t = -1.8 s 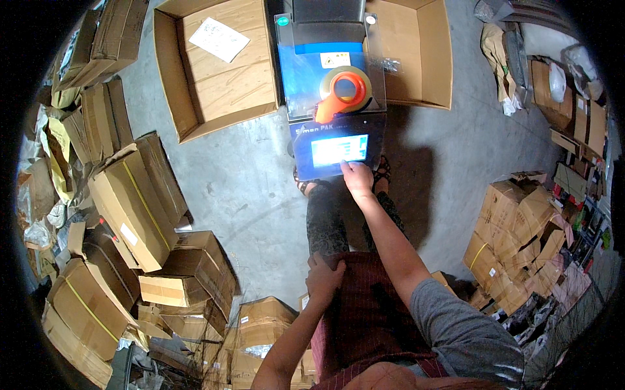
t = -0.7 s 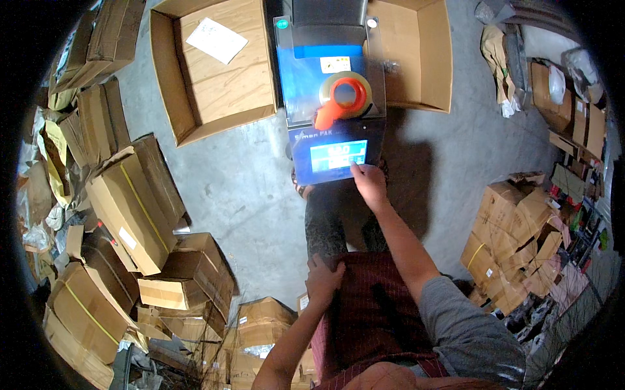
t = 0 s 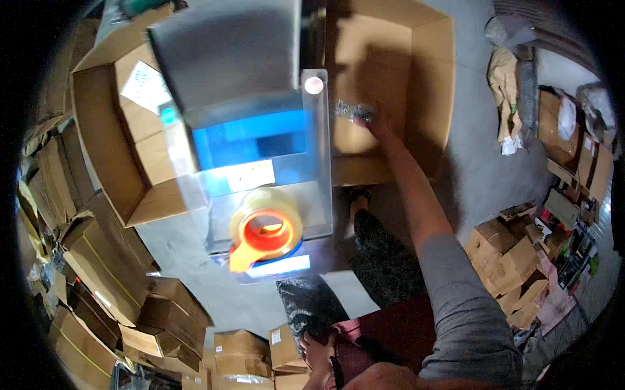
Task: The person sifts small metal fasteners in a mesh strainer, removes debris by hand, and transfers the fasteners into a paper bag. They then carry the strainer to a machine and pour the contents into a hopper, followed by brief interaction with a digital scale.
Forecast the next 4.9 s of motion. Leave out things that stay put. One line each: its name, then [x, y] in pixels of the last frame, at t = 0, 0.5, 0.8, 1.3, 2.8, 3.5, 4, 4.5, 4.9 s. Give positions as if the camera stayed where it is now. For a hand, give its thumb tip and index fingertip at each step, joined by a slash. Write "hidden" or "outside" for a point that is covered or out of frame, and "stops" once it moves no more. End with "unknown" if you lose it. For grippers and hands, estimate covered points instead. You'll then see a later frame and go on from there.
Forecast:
small clear plastic packet of fasteners: [348, 109] [348, 128] [343, 123] [150, 171] stops
small clear plastic packet of fasteners: [361, 113] [362, 134] [395, 146] [338, 188] [312, 147] [300, 140] [314, 126] [309, 114] [352, 130]
left hand: [334, 335]/[304, 333] [350, 324]/[322, 321] [343, 319]/[314, 316] [332, 318]/[306, 315] [334, 317]/[310, 314] stops
right hand: [353, 122]/[365, 105] [361, 134]/[361, 127] [387, 151]/[384, 138] [346, 193]/[340, 175] [345, 183]/[321, 142] [320, 197]/[290, 155] [335, 158]/[333, 147] [309, 151]/[307, 140] [324, 160]/[310, 137]

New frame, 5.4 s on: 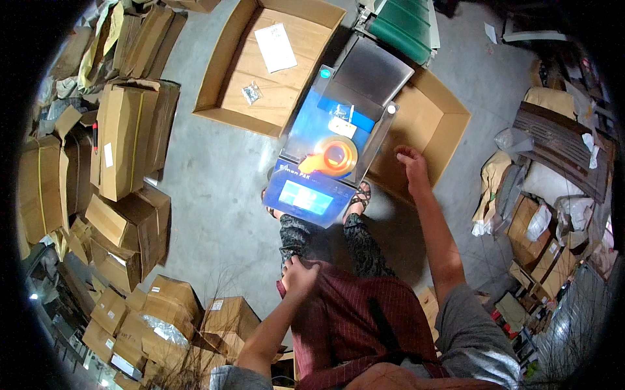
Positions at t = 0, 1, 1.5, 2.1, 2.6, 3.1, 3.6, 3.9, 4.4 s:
right hand: [398, 156]/[396, 149] [391, 158]/[389, 153] [382, 163]/[380, 159] [375, 168]/[372, 164] [373, 171]/[373, 166] [358, 237]/[356, 234] [365, 294]/[356, 284] stops

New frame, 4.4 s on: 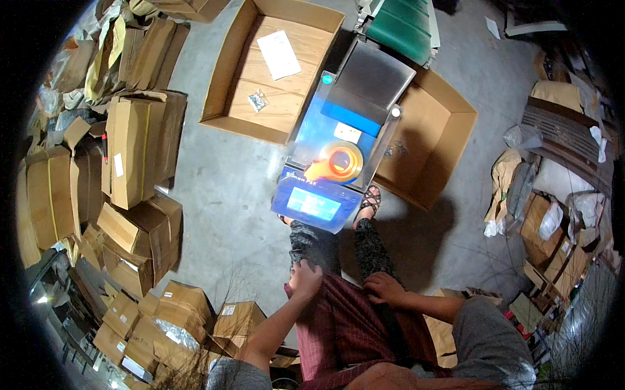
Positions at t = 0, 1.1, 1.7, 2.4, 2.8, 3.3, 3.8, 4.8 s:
left hand: [317, 267]/[304, 263] [318, 268]/[313, 268] [320, 264]/[306, 260] [312, 230]/[300, 229] [294, 241]/[283, 243] [254, 271]/[250, 263] [209, 236]/[209, 233] outside
right hand: [370, 296]/[366, 286] [372, 293]/[369, 283] [373, 288]/[370, 279] [374, 288]/[371, 279] [363, 286]/[361, 280] [323, 281]/[323, 275] [276, 225]/[276, 221] outside

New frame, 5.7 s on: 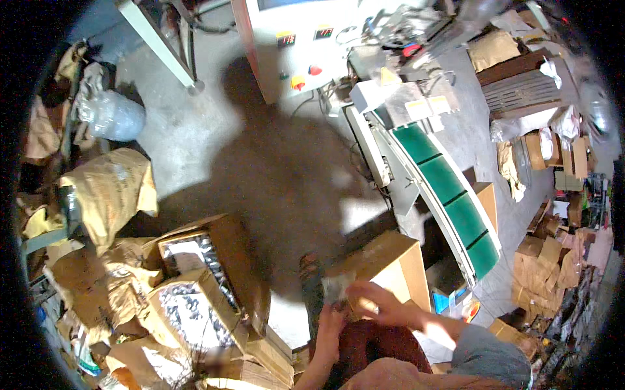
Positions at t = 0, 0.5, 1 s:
small clear plastic packet of screws: [338, 291] outside outside
left hand: [343, 317]/[336, 305] outside outside
right hand: [358, 307]/[352, 290] outside outside

